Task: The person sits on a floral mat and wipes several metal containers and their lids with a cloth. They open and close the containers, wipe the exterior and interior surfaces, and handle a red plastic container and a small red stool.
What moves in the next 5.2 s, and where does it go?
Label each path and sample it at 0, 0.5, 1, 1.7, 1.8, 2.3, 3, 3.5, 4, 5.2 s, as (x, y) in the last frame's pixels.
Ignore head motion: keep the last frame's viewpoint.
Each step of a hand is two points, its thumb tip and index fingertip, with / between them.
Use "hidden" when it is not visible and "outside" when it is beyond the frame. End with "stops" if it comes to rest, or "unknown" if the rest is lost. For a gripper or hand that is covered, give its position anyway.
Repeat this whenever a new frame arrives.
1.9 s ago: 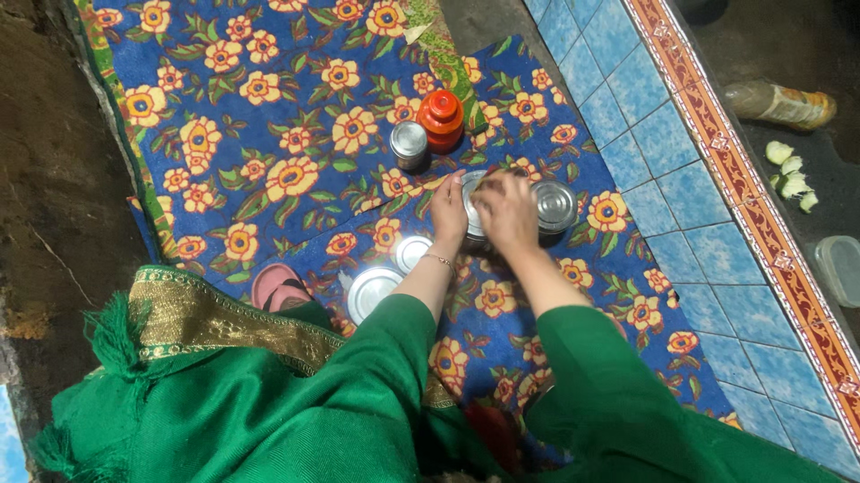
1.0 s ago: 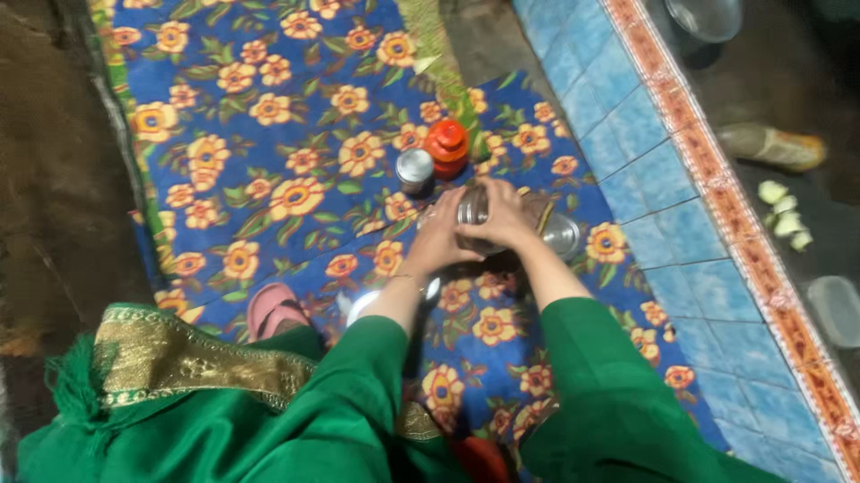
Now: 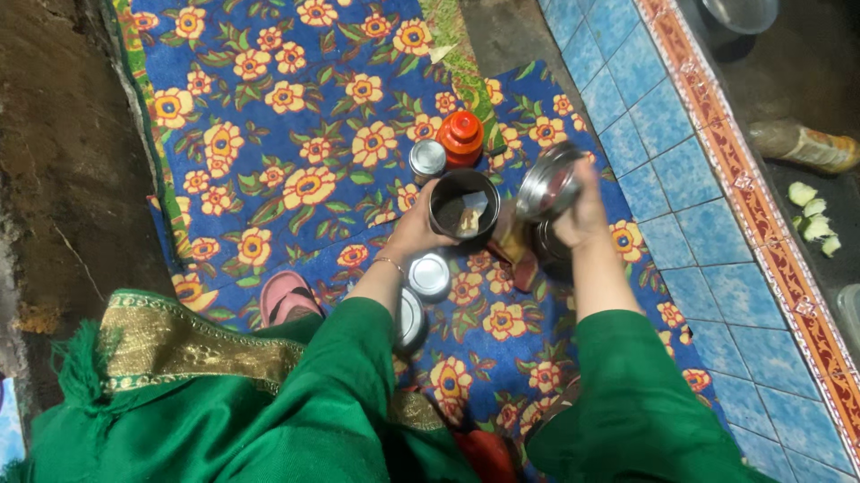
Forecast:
steel canister: (464, 205) (466, 193) (456, 202) (448, 198) stops
large steel lid: (548, 182) (567, 178) (494, 187) (520, 155) (475, 152) (428, 186) (402, 169) (400, 144) (424, 142) (427, 139)
left hand: (461, 243)/(444, 176) (463, 233)/(438, 165) (459, 245)/(443, 175) (433, 177)/(431, 153) (441, 159)/(448, 154) (409, 207)/(419, 200) (382, 192)/(390, 182) (390, 170)/(393, 161) (412, 169)/(408, 160) (414, 166)/(414, 153)
right hand: (583, 162)/(559, 148) (619, 158)/(573, 150) (484, 181)/(511, 139) (567, 130)/(518, 127) (523, 118)/(482, 123) (462, 238)/(460, 229) (499, 172)/(476, 179) (522, 159)/(471, 171) (503, 164)/(466, 178) (442, 227)/(458, 191)

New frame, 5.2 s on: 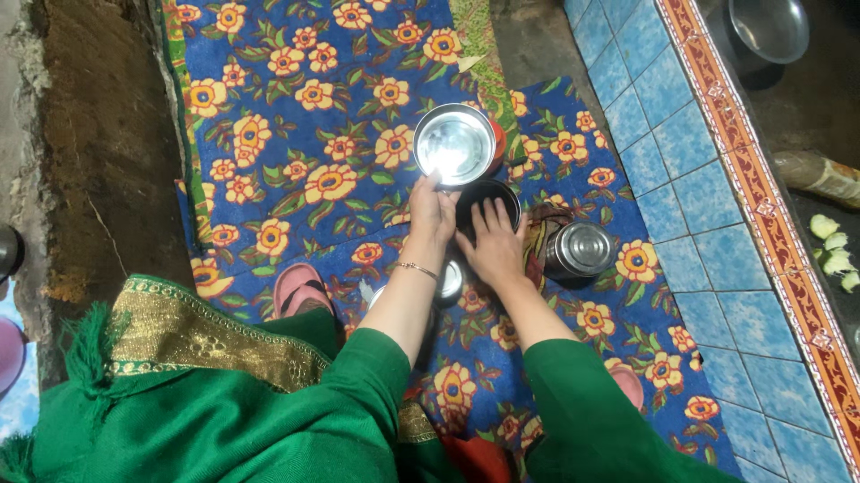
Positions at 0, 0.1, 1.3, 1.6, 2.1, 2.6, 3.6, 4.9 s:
large steel lid: (454, 145) (452, 144) (457, 138) (461, 137) (463, 140) (465, 142) (479, 139) (545, 162)
left hand: (438, 170)/(439, 158) (435, 169)/(438, 158) (441, 163)/(442, 154) (442, 163)/(444, 154) (445, 165)/(447, 156) (447, 167)/(450, 157) (457, 162)/(462, 157) (494, 183)/(506, 203)
right hand: (459, 234)/(479, 201) (459, 224)/(484, 188) (469, 220)/(497, 183) (469, 221)/(496, 186) (476, 216)/(498, 180) (473, 222)/(499, 186) (477, 212)/(509, 174) (565, 185)/(526, 164)

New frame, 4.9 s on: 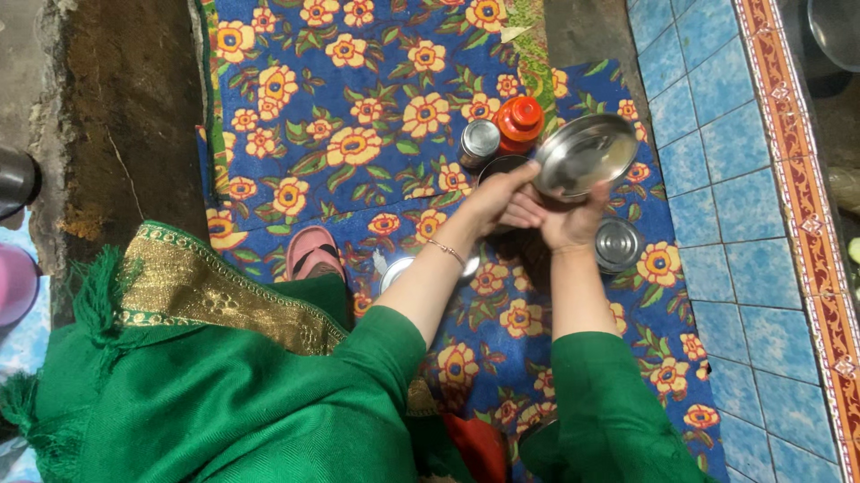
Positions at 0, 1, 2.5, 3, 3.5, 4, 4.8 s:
large steel lid: (585, 157) (522, 151) (530, 163) (536, 163) (532, 158) (520, 178) (514, 175)
red and yellow checked cloth: hidden (567, 220) (565, 157) (564, 163) (555, 161) (559, 169) (529, 198)
left hand: (525, 171)/(534, 193) (476, 132)/(510, 132) (517, 141)/(531, 140) (521, 151)/(537, 148) (528, 157)/(537, 134) (505, 139)/(545, 156) (492, 150)/(526, 142)
right hand: (606, 185)/(565, 156) (551, 224)/(553, 219) (517, 175)/(524, 161) (531, 162)/(537, 154) (537, 153)/(549, 141) (517, 184)/(522, 171) (525, 167)/(529, 156)

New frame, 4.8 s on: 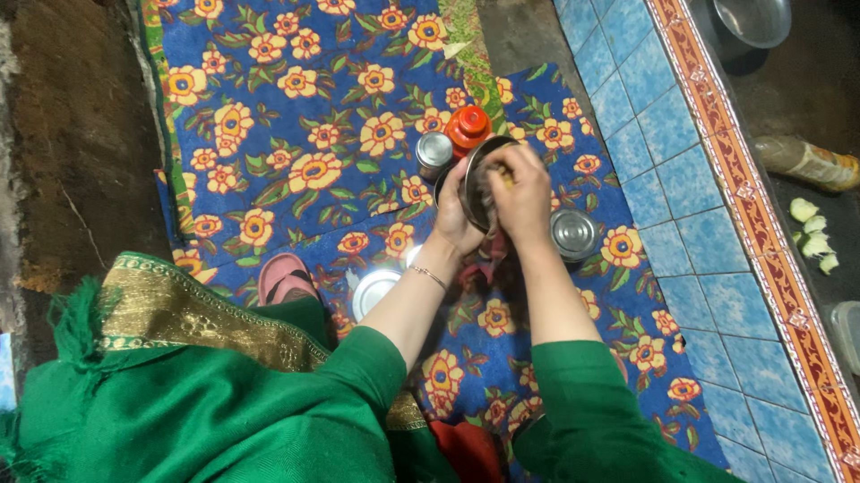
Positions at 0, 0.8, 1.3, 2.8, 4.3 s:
large steel lid: (484, 180) (473, 170) (477, 129) (503, 155) (506, 153)
red and yellow checked cloth: (497, 201) (475, 217) (474, 186) (500, 202) (508, 189)
left hand: (459, 159)/(490, 147) (453, 156)/(480, 155) (457, 108)/(481, 111) (483, 141)/(508, 143) (486, 142)/(513, 145)
right hand: (491, 171)/(492, 160) (477, 204)/(481, 195) (463, 175)/(471, 143) (520, 171)/(523, 154) (503, 156)/(505, 143)

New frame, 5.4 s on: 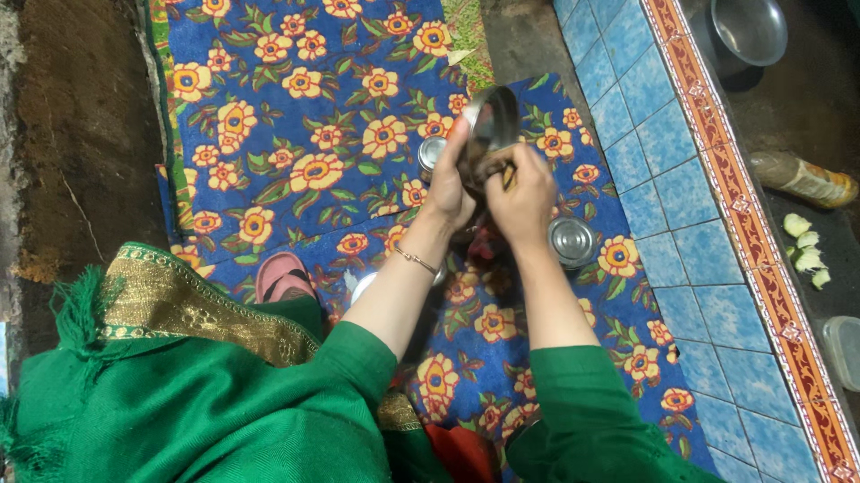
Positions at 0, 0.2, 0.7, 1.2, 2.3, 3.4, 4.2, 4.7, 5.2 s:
large steel lid: (490, 130) (482, 122) (493, 133) (479, 136) (488, 148) (504, 158) (484, 150) (500, 146) (496, 146)
red and yellow checked cloth: (486, 208) (491, 170) (513, 200) (499, 164) (496, 182) (504, 197) (495, 175) (503, 196) (534, 131)
left hand: (458, 123)/(492, 117) (442, 110)/(497, 112) (456, 115)/(471, 109) (444, 117)/(474, 113) (466, 127)/(489, 145) (466, 144)/(488, 166) (459, 131)/(482, 154) (469, 143)/(477, 161) (472, 135)/(504, 129)
right hand: (493, 171)/(500, 158) (472, 168)/(492, 155) (607, 113)/(576, 124) (495, 122)/(505, 110) (509, 106)/(517, 101) (555, 131)/(548, 139) (512, 118)/(511, 104) (552, 121)/(531, 120) (540, 117)/(554, 79)

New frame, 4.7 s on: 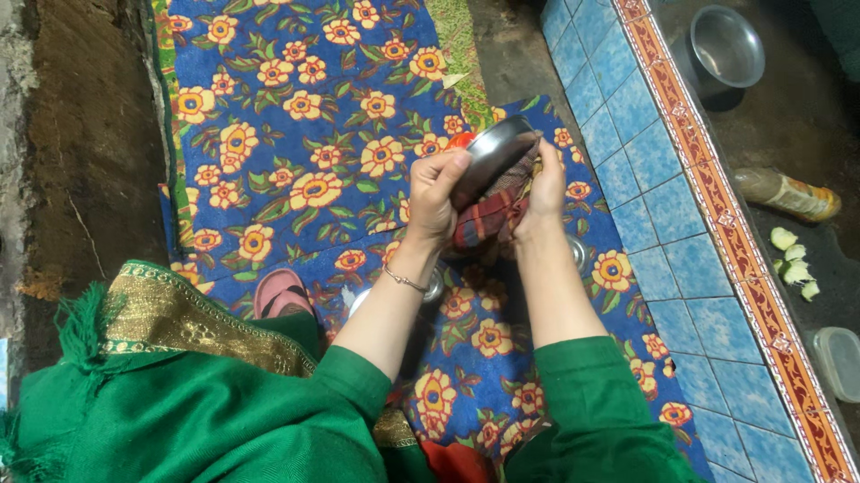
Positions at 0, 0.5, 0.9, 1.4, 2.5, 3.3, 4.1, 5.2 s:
large steel lid: (492, 160) (488, 160) (472, 127) (479, 120) (486, 149) (488, 169) (505, 161) (516, 143)
red and yellow checked cloth: (497, 208) (524, 144) (495, 145) (494, 143) (540, 178) (506, 190) (508, 206) (533, 170)
left hand: (462, 158)/(470, 175) (465, 150)/(496, 144) (435, 134)/(479, 127) (429, 133)/(481, 131) (449, 153)/(496, 149) (461, 146)/(493, 149) (477, 163)/(491, 188) (476, 123)/(506, 129)
right hand: (542, 134)/(521, 134) (529, 131)/(541, 95) (448, 185)/(453, 137) (443, 187)/(441, 143) (464, 174)/(466, 143) (522, 144)/(548, 100) (547, 138)/(521, 139) (543, 146)/(578, 108)

